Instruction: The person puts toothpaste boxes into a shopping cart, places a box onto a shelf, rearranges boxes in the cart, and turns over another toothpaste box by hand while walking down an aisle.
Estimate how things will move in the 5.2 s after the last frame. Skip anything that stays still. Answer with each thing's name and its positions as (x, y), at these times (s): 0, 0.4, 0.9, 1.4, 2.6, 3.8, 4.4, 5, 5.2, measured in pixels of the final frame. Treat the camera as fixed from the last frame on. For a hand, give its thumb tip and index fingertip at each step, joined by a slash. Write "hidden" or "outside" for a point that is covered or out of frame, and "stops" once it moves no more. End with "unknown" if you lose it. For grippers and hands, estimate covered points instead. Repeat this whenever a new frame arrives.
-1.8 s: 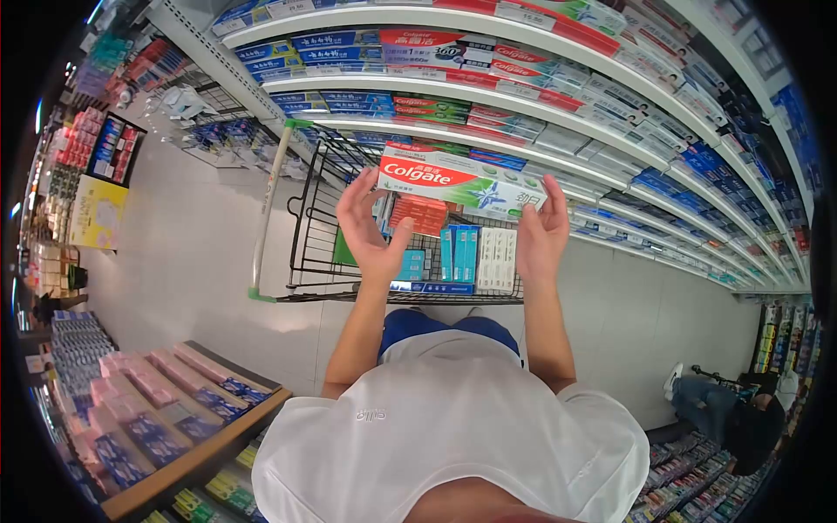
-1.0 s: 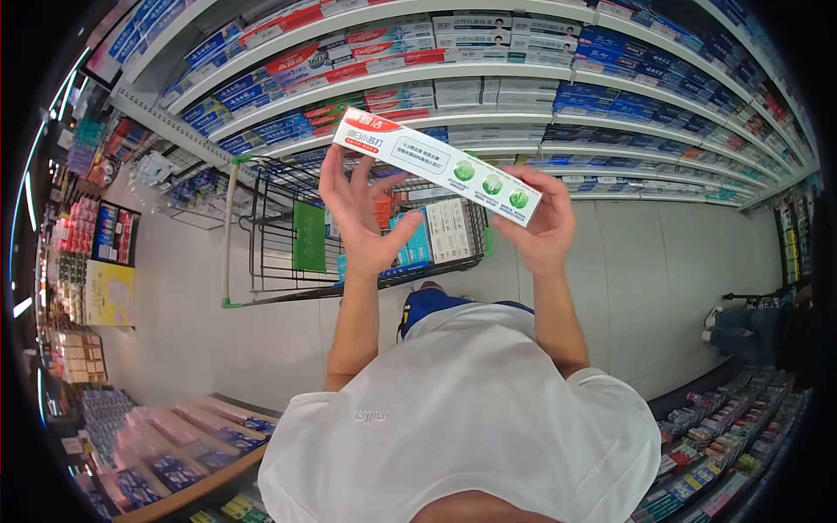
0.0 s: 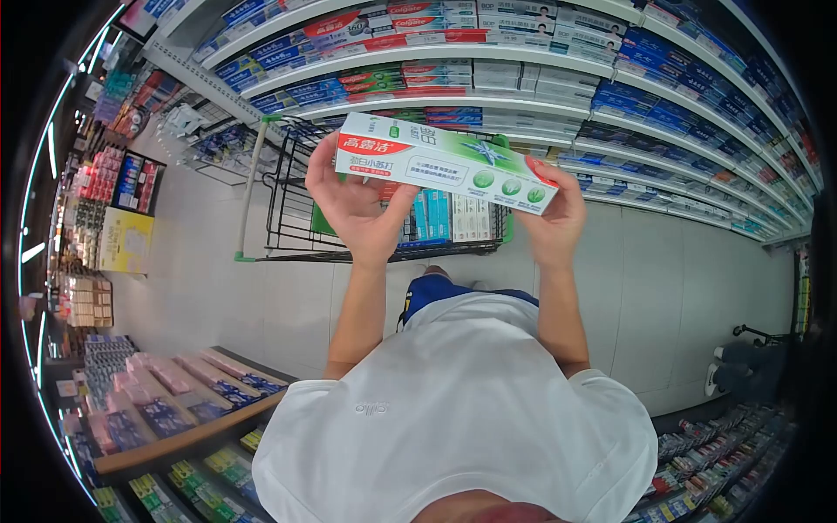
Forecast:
white, green and red Colgate toothpaste box: (447, 162) (469, 171) (483, 171) (469, 182) (489, 225) (497, 224) (513, 186) stops
left hand: (417, 185)/(327, 139) (431, 189)/(374, 149) (434, 191)/(400, 146) (424, 210)/(391, 168) (470, 268)/(438, 210) (478, 257)/(456, 200) (448, 217)/(428, 181) (451, 225)/(431, 200) (466, 249)/(456, 227)
right hand: (509, 204)/(534, 167) (521, 207)/(541, 169) (528, 205)/(536, 166) (509, 206)/(511, 165) (516, 218)/(503, 170) (524, 216)/(516, 171) (574, 190)/(555, 149) (558, 184)/(540, 157) (538, 186)/(514, 153)

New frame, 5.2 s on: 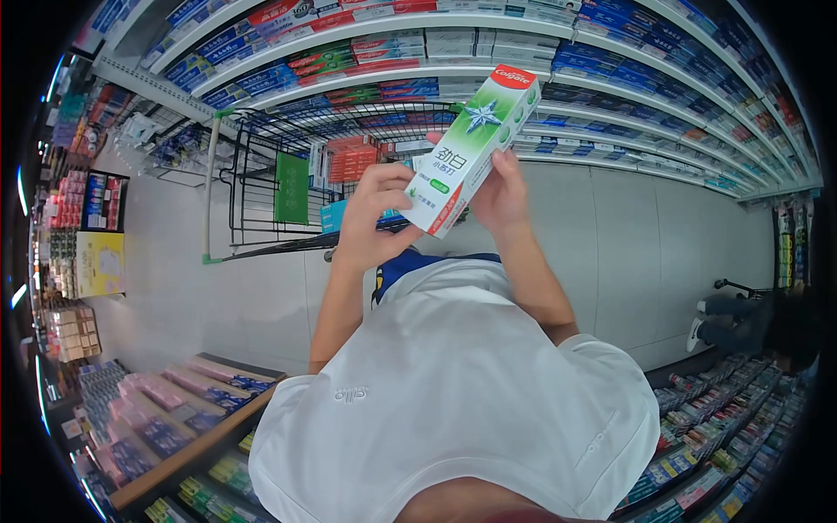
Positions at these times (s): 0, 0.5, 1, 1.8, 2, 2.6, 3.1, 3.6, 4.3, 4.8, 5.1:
white, green and red Colgate toothpaste box: (472, 149) (470, 149) (417, 184) (421, 176) (427, 170) (449, 175) (440, 164) (437, 165) (424, 171) (434, 171) (435, 175)
left hand: (425, 223)/(410, 201) (429, 244)/(405, 172) (421, 246)/(420, 206) (431, 227)/(405, 194) (434, 223)/(406, 187) (404, 224)/(445, 215) (419, 218)/(404, 182) (414, 220)/(390, 182) (399, 224)/(372, 184) (407, 224)/(380, 181) (408, 226)/(380, 184)
right hand: (496, 149)/(468, 118) (497, 160)/(473, 120) (430, 219)/(410, 179) (413, 181)/(426, 126) (420, 172)/(436, 119) (465, 170)/(464, 113) (457, 157)/(471, 104) (463, 158)/(495, 127) (463, 159)/(496, 134) (476, 159)/(505, 128) (473, 167)/(494, 115)

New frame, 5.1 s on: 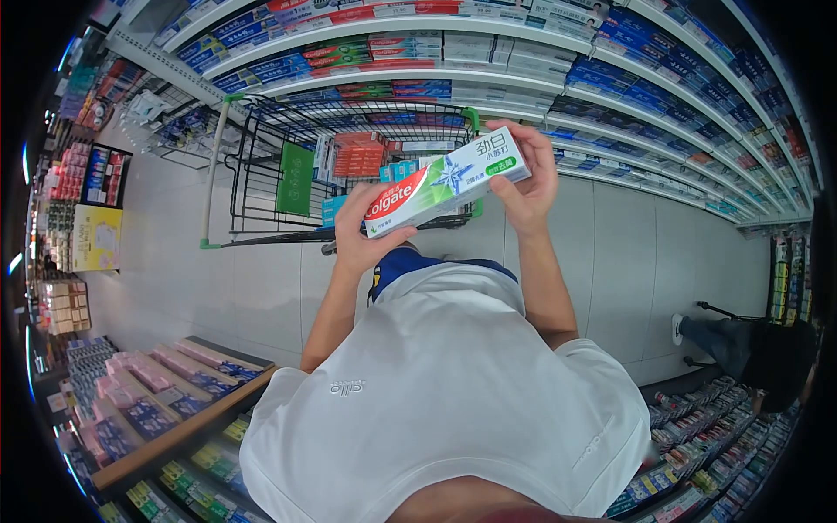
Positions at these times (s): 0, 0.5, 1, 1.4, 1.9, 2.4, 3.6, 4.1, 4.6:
white, green and red Colgate toothpaste box: (447, 182) (442, 185) (427, 175) (433, 172) (429, 171) (427, 171) (437, 173) (440, 172) (443, 169)
left hand: (415, 230)/(391, 186) (411, 233)/(386, 187) (374, 205)/(343, 163) (370, 207)/(354, 165) (370, 203)/(352, 164) (367, 201)/(349, 164) (377, 207)/(361, 170) (379, 204)/(364, 167) (382, 200)/(366, 163)
right hand: (487, 179)/(513, 129) (482, 182)/(502, 130) (485, 164)/(495, 126) (494, 153)/(494, 128) (491, 150)/(490, 129) (488, 150)/(490, 127) (498, 152)/(497, 133) stops

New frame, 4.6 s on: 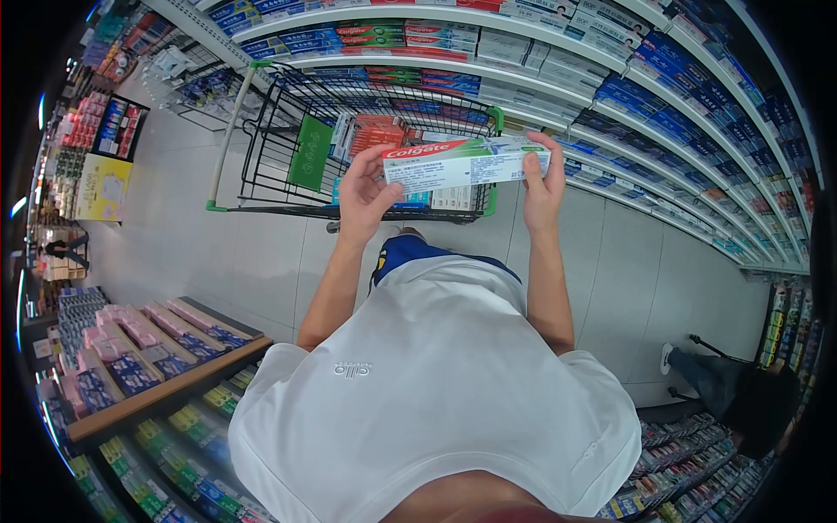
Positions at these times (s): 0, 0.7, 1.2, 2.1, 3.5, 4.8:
white, green and red Colgate toothpaste box: (467, 163) (473, 162) (470, 163) (453, 153) (381, 127) (681, 251)
left hand: (401, 185)/(390, 146) (411, 183)/(399, 144) (417, 184)/(402, 148) (402, 168)/(395, 135) (343, 128)/(348, 104) (670, 217)/(673, 203)
right hand: (529, 153)/(528, 137) (535, 152)/(536, 137) (530, 153)/(534, 138) (509, 148)/(521, 132) (428, 128)/(446, 115) (691, 286)/(702, 279)

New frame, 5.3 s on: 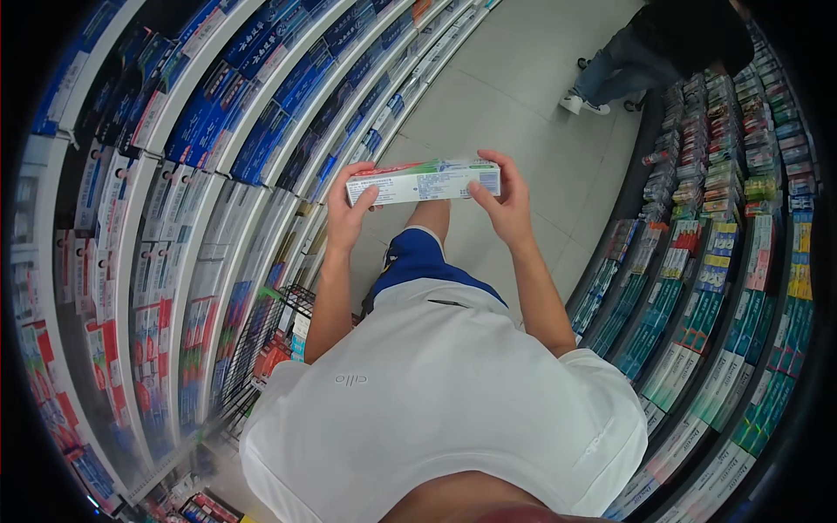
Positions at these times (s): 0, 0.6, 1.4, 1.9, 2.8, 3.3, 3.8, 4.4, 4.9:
white, green and red Colgate toothpaste box: (424, 182) (412, 16) outside outside outside outside outside outside outside
left hand: (376, 184)/(370, 164) (376, 21)/(373, 13) outside outside outside outside outside outside outside
right hand: (471, 183)/(480, 153) (449, 12)/(455, 1) outside outside outside outside outside outside outside

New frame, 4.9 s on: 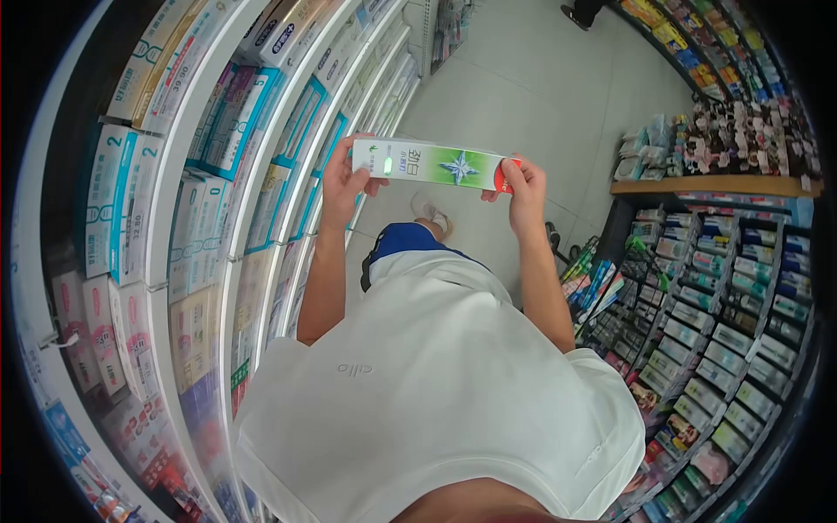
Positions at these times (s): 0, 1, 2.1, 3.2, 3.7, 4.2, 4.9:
white, green and red Colgate toothpaste box: (435, 165) (378, 57) (398, 4) outside outside (406, 1) (398, 16)
left hand: (371, 167)/(369, 138) (324, 88)/(345, 98) (380, 35)/(350, 37) (383, 26)/(341, 35) (385, 26)/(345, 33) (388, 31)/(347, 37) (357, 55)/(359, 59)
right hand: (503, 160)/(494, 173) (425, 36)/(405, 11) outside outside outside outside outside

